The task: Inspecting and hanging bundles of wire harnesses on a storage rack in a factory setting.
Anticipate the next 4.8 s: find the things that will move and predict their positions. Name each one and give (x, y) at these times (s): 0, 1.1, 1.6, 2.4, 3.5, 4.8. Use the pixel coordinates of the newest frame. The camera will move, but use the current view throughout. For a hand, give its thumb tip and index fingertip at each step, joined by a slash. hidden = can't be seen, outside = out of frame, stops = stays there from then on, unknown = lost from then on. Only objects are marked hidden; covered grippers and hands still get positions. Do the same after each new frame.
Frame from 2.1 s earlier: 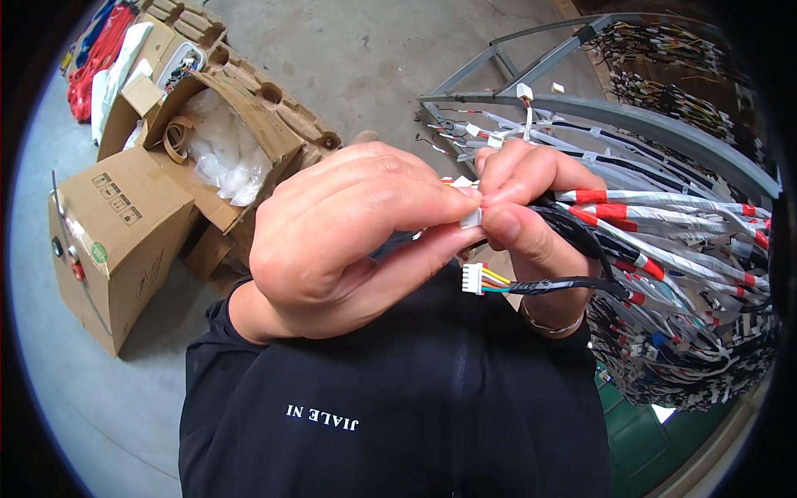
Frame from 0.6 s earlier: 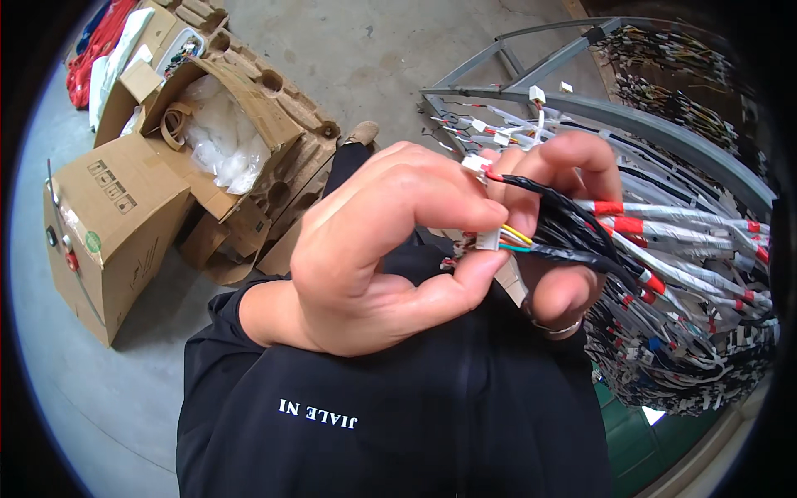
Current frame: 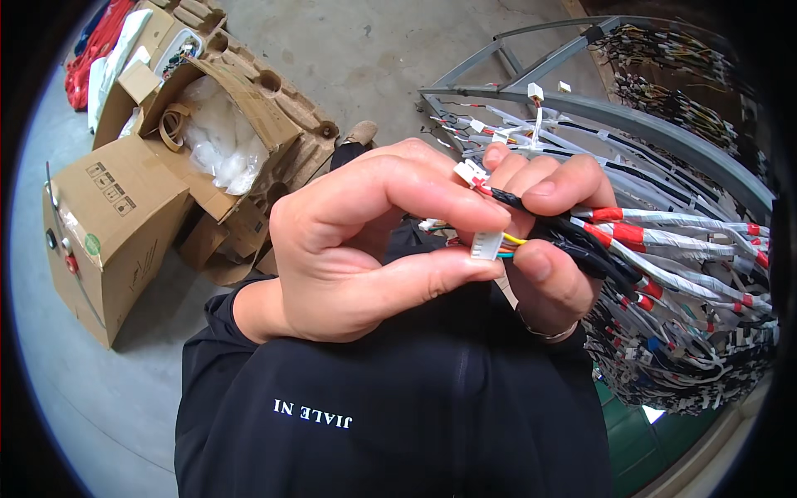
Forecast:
bundle of white wire harnesses with red tape: (625, 239) (618, 238) (632, 243) (707, 253) (657, 260) (666, 386)
left hand: (482, 293)/(479, 229) (469, 247)/(480, 214) (601, 270)/(621, 217) (649, 296)/(641, 273) (610, 313)/(638, 253) (561, 202)/(563, 188)
right hand: (515, 268)/(537, 197) (515, 215)/(518, 193) (552, 249)/(559, 239) (621, 159)/(617, 135) (584, 143)/(567, 113) (714, 338)/(666, 329)

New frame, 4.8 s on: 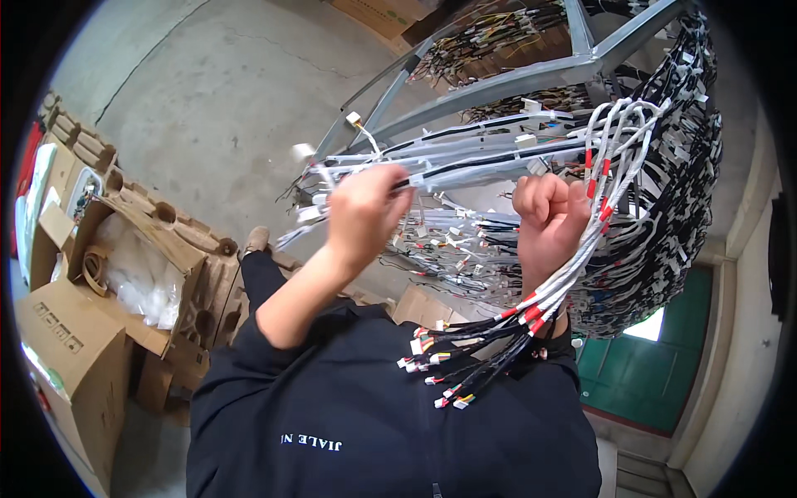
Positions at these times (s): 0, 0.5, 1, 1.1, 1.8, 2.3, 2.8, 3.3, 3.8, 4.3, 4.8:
bundle of white wire harnesses with red tape: (583, 249) (562, 244) (567, 235) (567, 232) (561, 230) (551, 228) (551, 228) (569, 232) (607, 245) (589, 249) (574, 240)
harness branch with translucent strip: (479, 168) (419, 189) (385, 193) (379, 195) (382, 198) (385, 214) (398, 204) (459, 194) (481, 237) (477, 250) (462, 243)
harness branch with translucent strip: hidden hidden hidden hidden hidden (390, 192) (390, 192) (390, 192) (445, 212) (431, 142) (422, 147)
left hand: (409, 192)/(403, 180) (309, 256)/(339, 220) (277, 245)/(290, 229) (270, 247)/(285, 229) (265, 277)/(274, 267) (244, 272)/(256, 237) (280, 234)/(282, 215) (268, 265)/(263, 251) (310, 262)/(336, 245) (362, 156)/(370, 137) (283, 199)/(293, 185)
right hand: (584, 182)/(546, 216) (517, 147)/(484, 150) (526, 143)/(494, 139) (527, 143)/(494, 139) (444, 176)/(434, 158) (409, 209)/(428, 178) (412, 211)/(430, 181) (525, 199)/(465, 158) (594, 229)/(552, 174) (575, 210)/(545, 229) (520, 194)/(512, 165)

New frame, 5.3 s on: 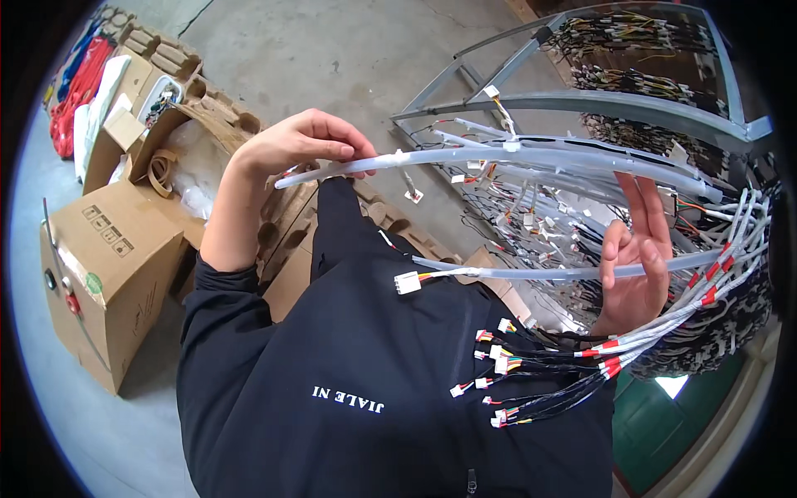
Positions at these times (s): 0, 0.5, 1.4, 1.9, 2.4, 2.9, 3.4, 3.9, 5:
bundle of white wire harnesses with red tape: (673, 317) (673, 315) (663, 308) (661, 291) (660, 277) (658, 273) (653, 264) (667, 278) (665, 293)
harness branch with translucent strip: (567, 274) (579, 271) (587, 277) hidden hidden hidden hidden hidden hidden
harness branch with translucent strip: (511, 153) (555, 160) (545, 266) (551, 290) (517, 267) (509, 260) (521, 245) hidden hidden
harness branch with translucent strip: hidden hidden (607, 153) (606, 143) (514, 127) (487, 147) (511, 178) (595, 259) (639, 257)
left hand: (355, 153)/(374, 155) (331, 177)/(344, 165) (398, 170)/(408, 158) (483, 131)/(489, 115) (371, 146)/(357, 74) (346, 179)/(351, 154) (387, 157)/(402, 94) (410, 198)/(443, 159) (493, 168)/(508, 148)
right hand: (651, 241)/(640, 172) (647, 245)/(644, 170) (655, 300)/(648, 243) (631, 238)/(597, 207) (643, 155)/(581, 119) (641, 157)/(581, 128) (611, 188)/(588, 153) (612, 219)/(584, 276) (615, 238)/(604, 241)

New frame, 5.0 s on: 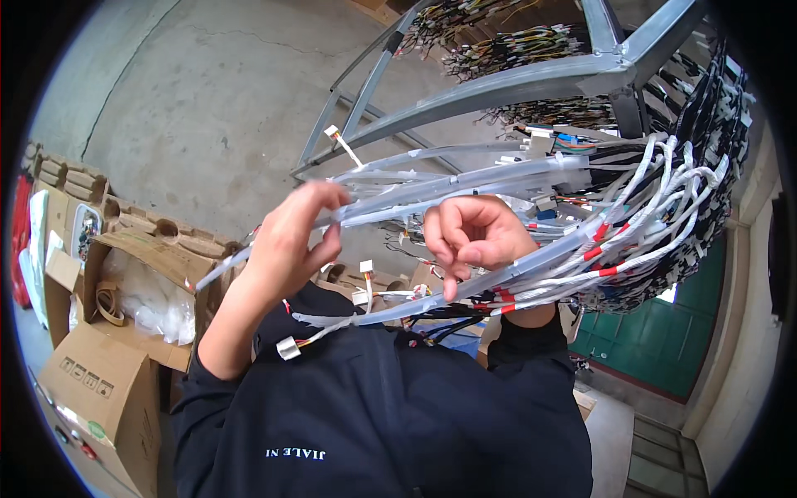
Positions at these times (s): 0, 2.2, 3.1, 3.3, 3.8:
bundle of white wire harnesses with red tape: (560, 279) (547, 283) stops
harness branch with translucent strip: (417, 195) (340, 253) (348, 267) (352, 266) (344, 262)
left hand: (336, 227)/(337, 205) (207, 283)/(208, 275) (249, 321)/(253, 302) (253, 323)/(258, 303) (260, 310)/(227, 280)
right hand: (466, 253)/(468, 252) (480, 193)/(450, 208) (481, 210)/(413, 201) (477, 200)/(417, 199) (468, 204)/(421, 208)

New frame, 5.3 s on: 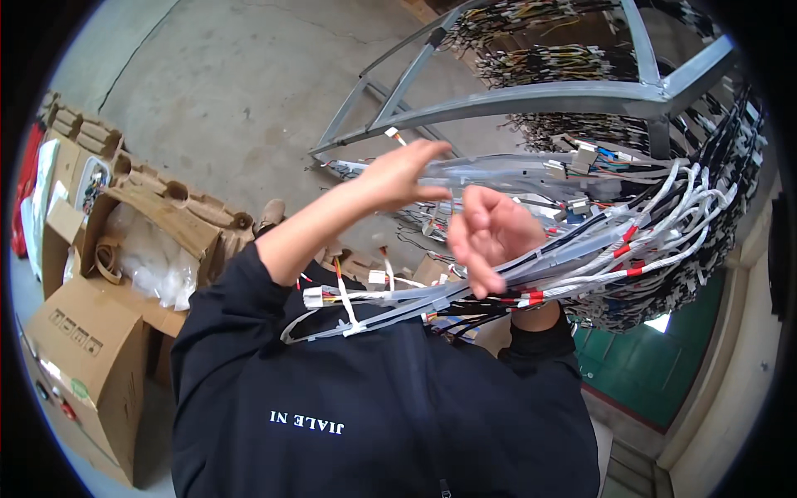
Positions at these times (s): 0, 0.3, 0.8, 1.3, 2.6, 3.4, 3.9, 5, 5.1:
bundle of white wire harnesses with red tape: (588, 274) (594, 281) (588, 277) (588, 270) (591, 264) (578, 258) (581, 251) (572, 262) (571, 262)
harness branch with translucent strip: (461, 291) (471, 286) (464, 270) hidden hidden hidden hidden hidden hidden
harness branch with translucent strip: hidden (440, 161) (434, 185) (430, 194) (375, 195) (389, 191) (380, 189) (398, 182) (399, 183)
left hand: (445, 192)/(446, 148) (391, 168)/(394, 156) (354, 217)/(363, 192) (272, 242)/(285, 208) (241, 258)/(252, 251) (238, 278)/(248, 252) (246, 273)/(235, 251) (230, 273)/(233, 261) (227, 276)/(230, 264)
right hand: (509, 208)/(483, 223) (525, 233)/(503, 217) (539, 189)/(498, 130) (553, 177)/(507, 152) (560, 158)/(514, 146) (470, 168)/(439, 150) (484, 137)/(449, 143) (457, 182)/(437, 155) (455, 184)/(434, 155)

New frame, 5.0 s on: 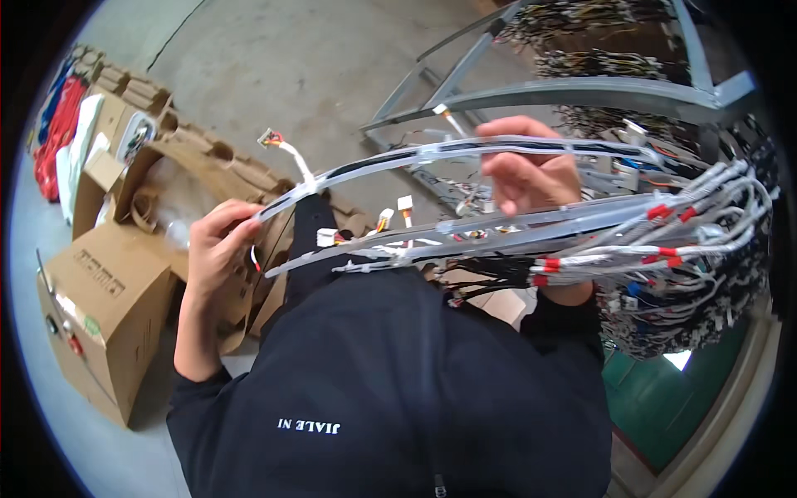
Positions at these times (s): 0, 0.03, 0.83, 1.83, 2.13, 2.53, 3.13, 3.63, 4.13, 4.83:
bundle of white wire harnesses with red tape: (608, 258) (607, 257) (620, 256) (617, 258) (615, 253) (618, 261) (634, 280) (628, 282) (619, 273) (626, 267)
harness branch with translucent strip: (442, 151) (444, 151) (448, 182) (446, 190) (483, 175) (491, 192) (543, 268) (509, 262) (451, 258) (503, 254)
harness branch with translucent strip: hidden hidden hidden hidden hidden hidden (581, 168) (481, 155) (460, 178) (473, 176)
left hand: (264, 220)/(269, 209) (260, 222)/(266, 211) (274, 158)/(299, 144) (339, 240)/(329, 222) (288, 236)/(270, 220) (271, 245)/(276, 223) (528, 160)/(538, 136) (372, 167)/(381, 146) (284, 203)/(254, 144) (274, 238)/(284, 224)
right hand: (500, 155)/(483, 127) (498, 157)/(481, 127) (483, 181)/(468, 166) (488, 192)/(467, 170) (478, 198)/(454, 165) (545, 167)/(532, 166) (527, 248)/(494, 237) (527, 191)/(493, 132) (484, 165)/(458, 159) (492, 184)/(448, 151)

